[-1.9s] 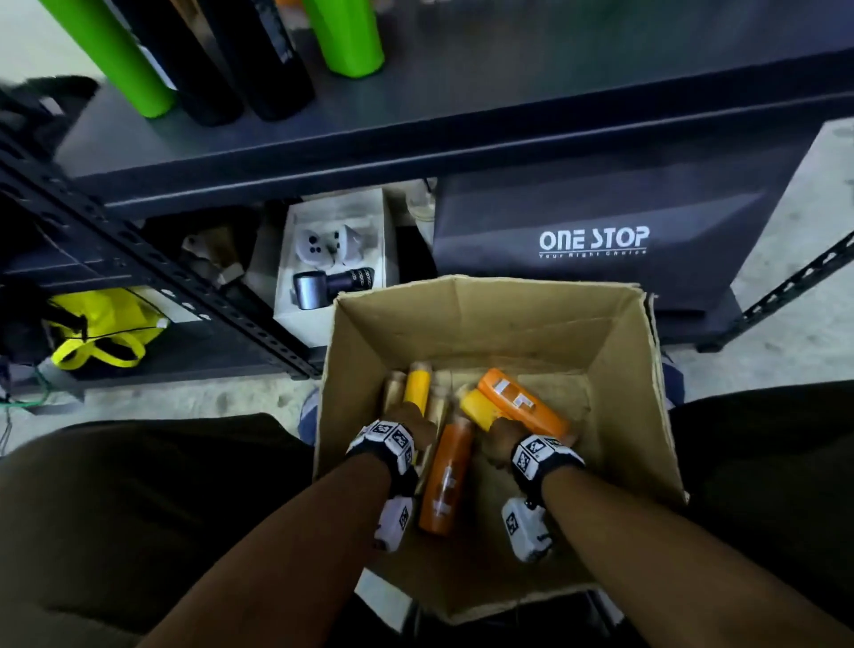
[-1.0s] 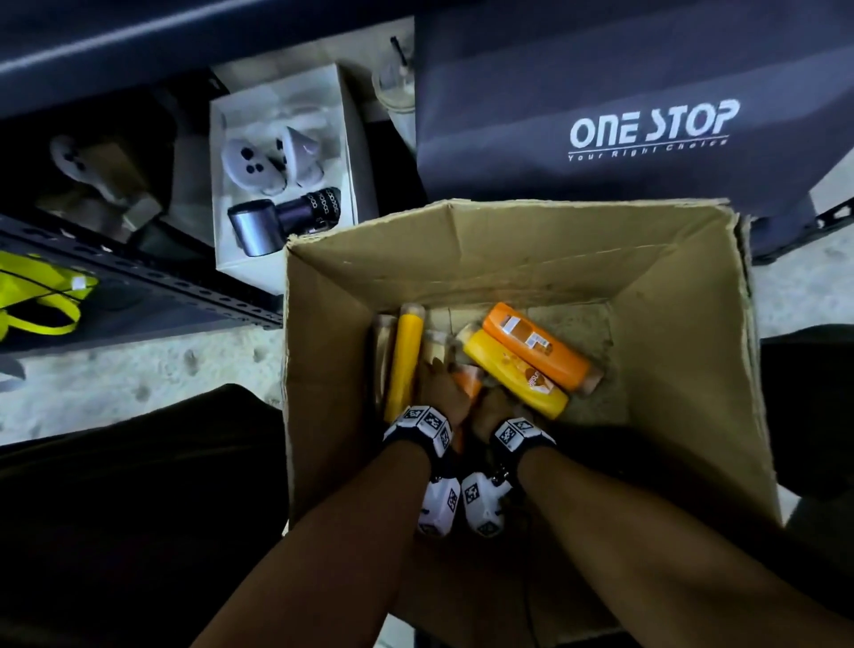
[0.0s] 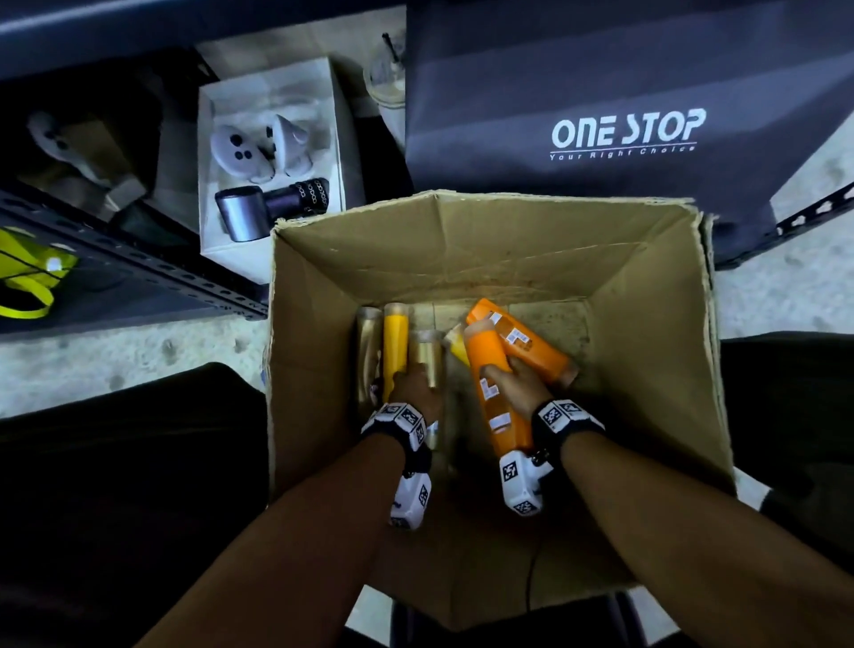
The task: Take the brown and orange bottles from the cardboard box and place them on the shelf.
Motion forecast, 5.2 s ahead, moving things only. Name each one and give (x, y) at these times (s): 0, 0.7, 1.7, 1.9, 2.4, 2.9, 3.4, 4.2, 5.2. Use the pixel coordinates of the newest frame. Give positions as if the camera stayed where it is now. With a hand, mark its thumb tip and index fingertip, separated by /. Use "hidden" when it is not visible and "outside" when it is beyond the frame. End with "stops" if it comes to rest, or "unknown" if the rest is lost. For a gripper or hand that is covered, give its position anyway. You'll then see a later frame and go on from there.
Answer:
brown bottle: (428, 371) (439, 378) (431, 392) (435, 390) (436, 362) (430, 361) (434, 335) (441, 206) hidden
orange bottle: (498, 387) (498, 381) (496, 413) (490, 419) (487, 391) (482, 372) (498, 348) (577, 224) hidden
left hand: (431, 387)/(424, 370) (460, 398)/(417, 373) (436, 386)/(409, 372) (446, 393)/(419, 373) (453, 387)/(424, 351) (452, 377)/(438, 365) (449, 327)/(426, 308) (471, 118)/(444, 112) unknown
right hand: (478, 365)/(487, 358) (479, 372)/(493, 357) (490, 420)/(497, 421) (489, 402)/(496, 380) (470, 401)/(496, 351) (466, 374)/(484, 347) (485, 314)/(496, 316) (573, 152)/(577, 153) unknown

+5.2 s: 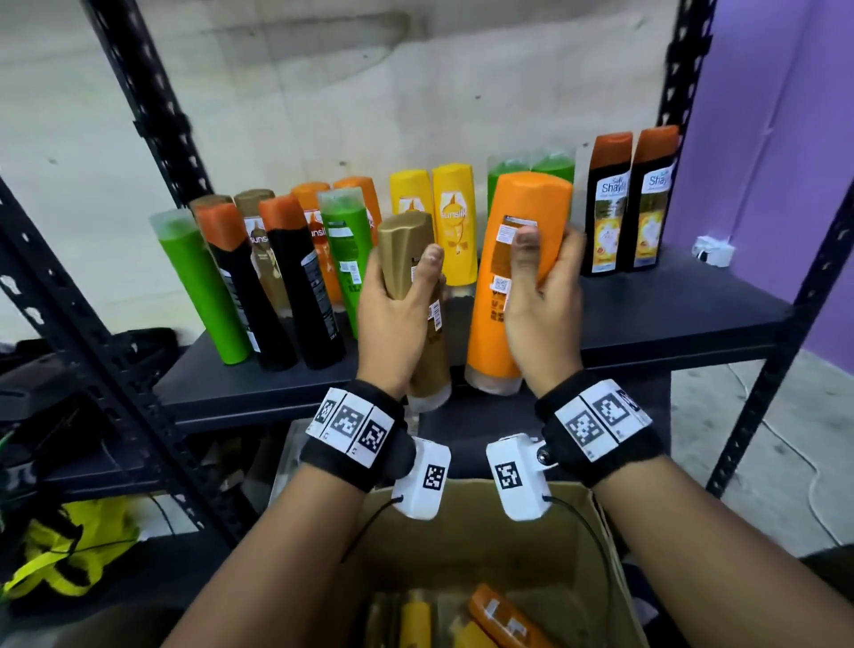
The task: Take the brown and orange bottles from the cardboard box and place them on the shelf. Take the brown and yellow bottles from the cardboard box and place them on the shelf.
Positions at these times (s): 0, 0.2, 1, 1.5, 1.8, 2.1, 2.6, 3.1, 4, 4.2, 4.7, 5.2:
brown bottle: (418, 307) (414, 288) (416, 276) (419, 272) (417, 265) (416, 252) (413, 245) (415, 259) stops
orange bottle: (514, 281) (507, 273) (477, 269) (476, 269) (468, 262) (465, 250) stops
left hand: (434, 247)/(419, 247) (433, 229)/(418, 229) (432, 244)/(410, 234) (437, 301)/(421, 285) (433, 292)/(406, 271) (429, 281)/(400, 260) (429, 277)/(394, 258) (433, 308)/(398, 280) (403, 477)/(394, 487) (390, 534)/(372, 535) (380, 613)/(365, 593) outside
right hand: (529, 235)/(537, 227) (514, 228)/(527, 218) (484, 283)/(488, 269) (478, 306)/(491, 281) (467, 294)/(483, 277) (463, 280)/(481, 269) (463, 276)/(483, 264) (472, 297)/(493, 276) (449, 478)/(454, 490) (439, 543)/(449, 559) outside outside

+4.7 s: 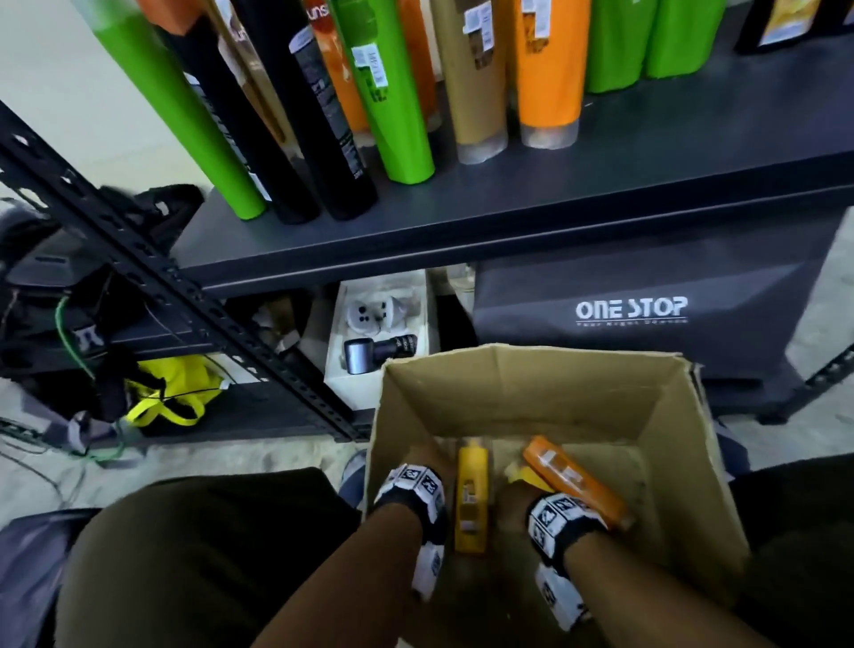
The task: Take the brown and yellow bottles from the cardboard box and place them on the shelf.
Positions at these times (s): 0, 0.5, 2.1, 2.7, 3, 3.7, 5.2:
brown bottle: (431, 502) (431, 502) (448, 484) (453, 443) (451, 441) (467, 421) (568, 264)
yellow bottle: (471, 496) (471, 496) (497, 463) (491, 437) (489, 437) (512, 427) (691, 281)
left hand: (437, 462)/(423, 444) (446, 488)/(442, 496) (465, 488)/(449, 490) (465, 444)/(445, 431) (468, 441)/(445, 422) (473, 426)/(451, 409) (625, 191)/(588, 163)
right hand: (488, 504)/(496, 493) (467, 509)/(479, 520) (503, 482)/(515, 465) (489, 453)/(492, 424) (486, 451)/(493, 422) (510, 437)/(516, 415) (708, 228)/(701, 209)

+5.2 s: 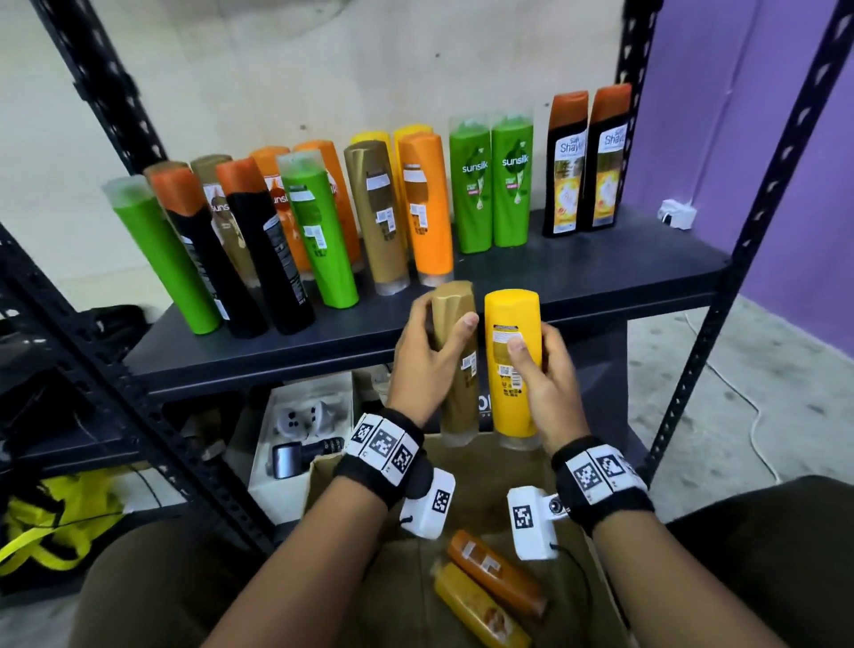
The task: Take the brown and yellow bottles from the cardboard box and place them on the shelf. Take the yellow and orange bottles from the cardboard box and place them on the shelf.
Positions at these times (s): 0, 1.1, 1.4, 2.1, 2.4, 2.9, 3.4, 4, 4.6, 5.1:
brown bottle: (456, 363) (486, 229) (482, 228) (482, 211) (480, 205) (479, 200) (478, 199) (480, 206) stops
yellow bottle: (514, 366) (556, 217) (551, 220) (536, 208) (531, 199) stops
left hand: (469, 315)/(451, 300) (502, 166)/(481, 150) (503, 194)/(482, 185) (504, 251)/(477, 241) (502, 243)/(470, 240) (499, 245)/(467, 242) (496, 249)/(452, 226) (489, 273)/(470, 250) (481, 400)/(477, 414) (457, 544)/(442, 554)
right hand: (514, 336)/(514, 326) (569, 174)/(572, 160) (561, 188)/(571, 167) (542, 240)/(558, 216) (534, 231)/(550, 210) (530, 227)/(545, 208) (526, 247)/(549, 210) (547, 268)/(554, 249) (516, 398)/(512, 403) (488, 530)/(497, 545)

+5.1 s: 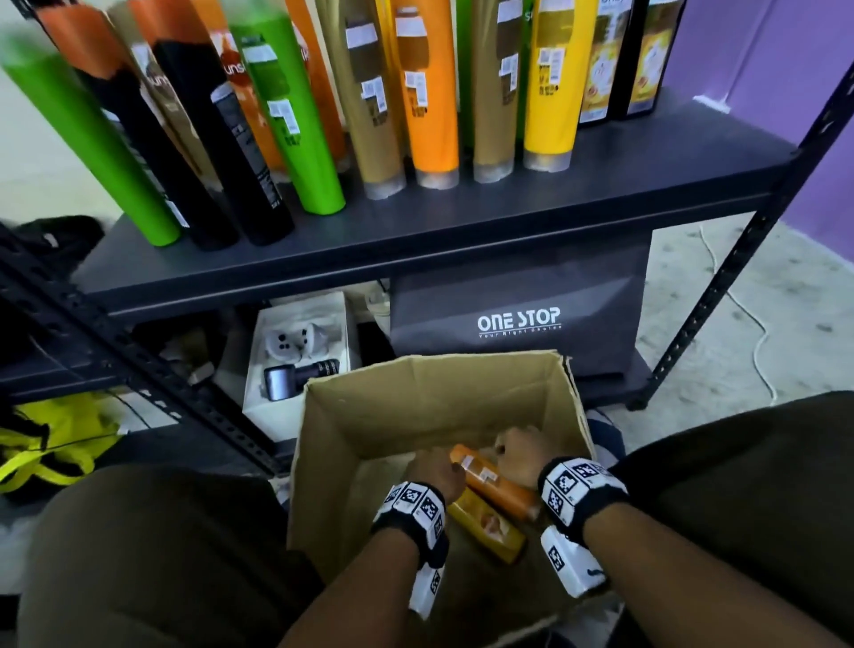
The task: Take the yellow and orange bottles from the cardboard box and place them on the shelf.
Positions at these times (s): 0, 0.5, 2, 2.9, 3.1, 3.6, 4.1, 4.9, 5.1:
yellow bottle: (483, 524) (483, 524) (454, 520) (430, 461) (428, 462) (424, 439) (427, 451) (423, 469) (416, 454)
orange bottle: (495, 482) (495, 482) (474, 487) (477, 462) (477, 462) (480, 465) (478, 469) (470, 455) (474, 440)
left hand: (458, 462)/(443, 471) (459, 509)/(447, 511) (461, 517)/(434, 519) (451, 473)/(432, 451) (435, 478)/(426, 451) (441, 453)/(423, 437) (445, 454)/(429, 448) (441, 446)/(434, 451) (435, 427)/(427, 431)
right hand: (490, 451)/(499, 463) (489, 473)/(500, 483) (466, 502)/(475, 475) (472, 480)/(478, 454) (471, 481)/(479, 454) (464, 485)/(480, 464) (461, 473)/(472, 463) (459, 429)/(462, 436) (462, 415)/(465, 421)

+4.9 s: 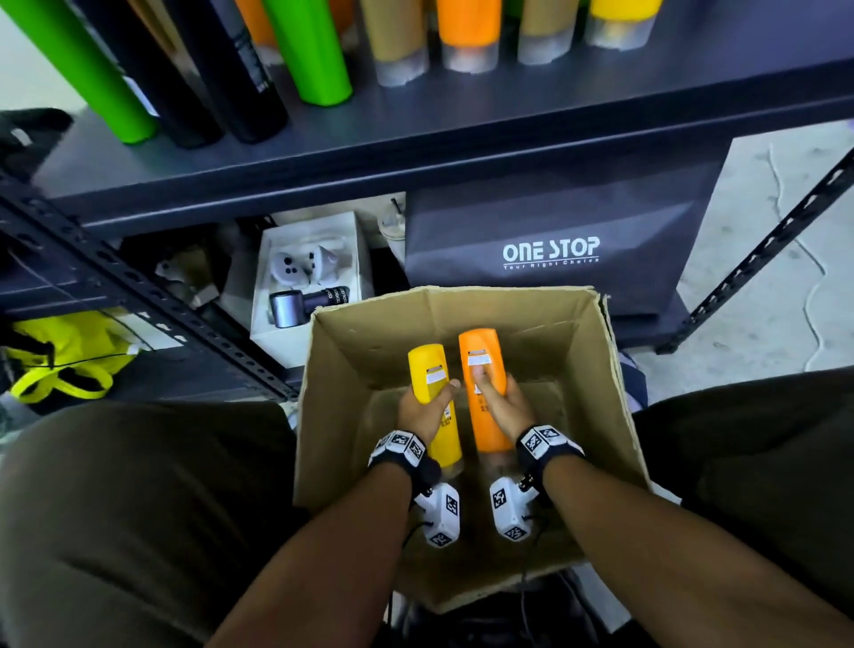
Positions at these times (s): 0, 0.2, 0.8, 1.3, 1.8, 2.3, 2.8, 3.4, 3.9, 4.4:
yellow bottle: (435, 405) (429, 389) (438, 294) (451, 189) outside outside outside outside outside outside
orange bottle: (486, 394) (491, 380) (532, 295) (594, 175) outside outside outside outside outside outside
left hand: (455, 383)/(447, 387) (451, 364)/(441, 367) (470, 265)/(457, 269) (500, 154)/(475, 159) outside outside outside outside outside outside
right hand: (475, 367)/(478, 374) (480, 353)/(483, 359) (527, 271)/(533, 259) (607, 138)/(595, 140) outside outside outside outside outside outside

